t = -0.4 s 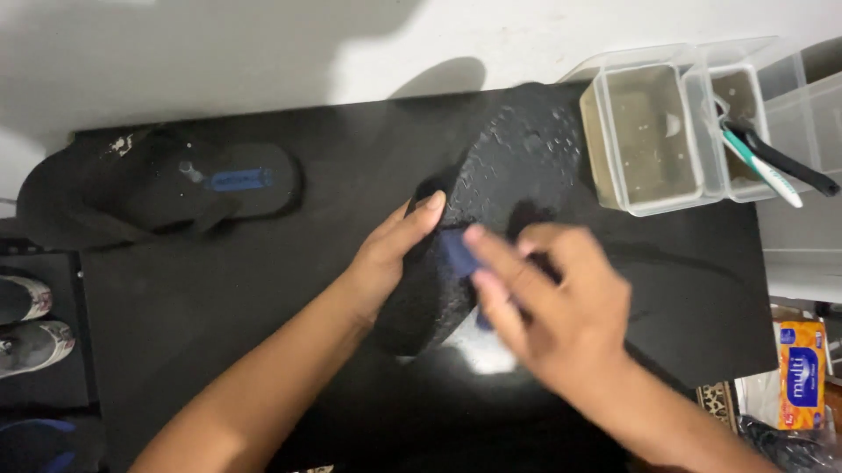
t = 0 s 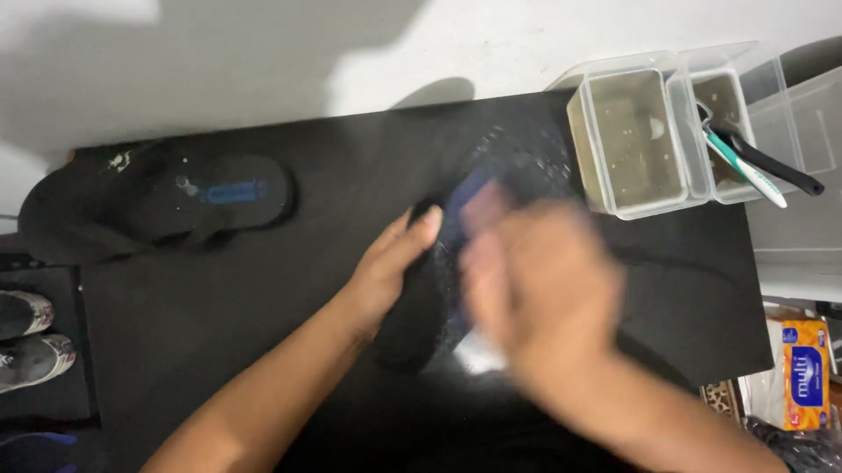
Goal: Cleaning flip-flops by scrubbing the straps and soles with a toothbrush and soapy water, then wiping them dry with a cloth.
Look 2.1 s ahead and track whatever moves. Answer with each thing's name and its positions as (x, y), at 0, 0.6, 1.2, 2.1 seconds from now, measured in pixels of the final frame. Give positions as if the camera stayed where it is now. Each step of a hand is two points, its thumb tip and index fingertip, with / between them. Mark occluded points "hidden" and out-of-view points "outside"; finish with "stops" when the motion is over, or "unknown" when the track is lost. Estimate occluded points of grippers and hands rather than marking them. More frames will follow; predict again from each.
black flip-flop with blue logo: (471, 230) (527, 252) (486, 272) (486, 272)
dark blue cloth: (467, 217) (674, 261) (672, 273) (684, 305)
left hand: (434, 214)/(453, 207) (502, 303)/(534, 239) (402, 343)/(380, 229) (194, 276)/(47, 168)
right hand: (484, 254)/(481, 237) (630, 298)/(638, 279) (657, 287)/(663, 262) (548, 312)/(552, 266)

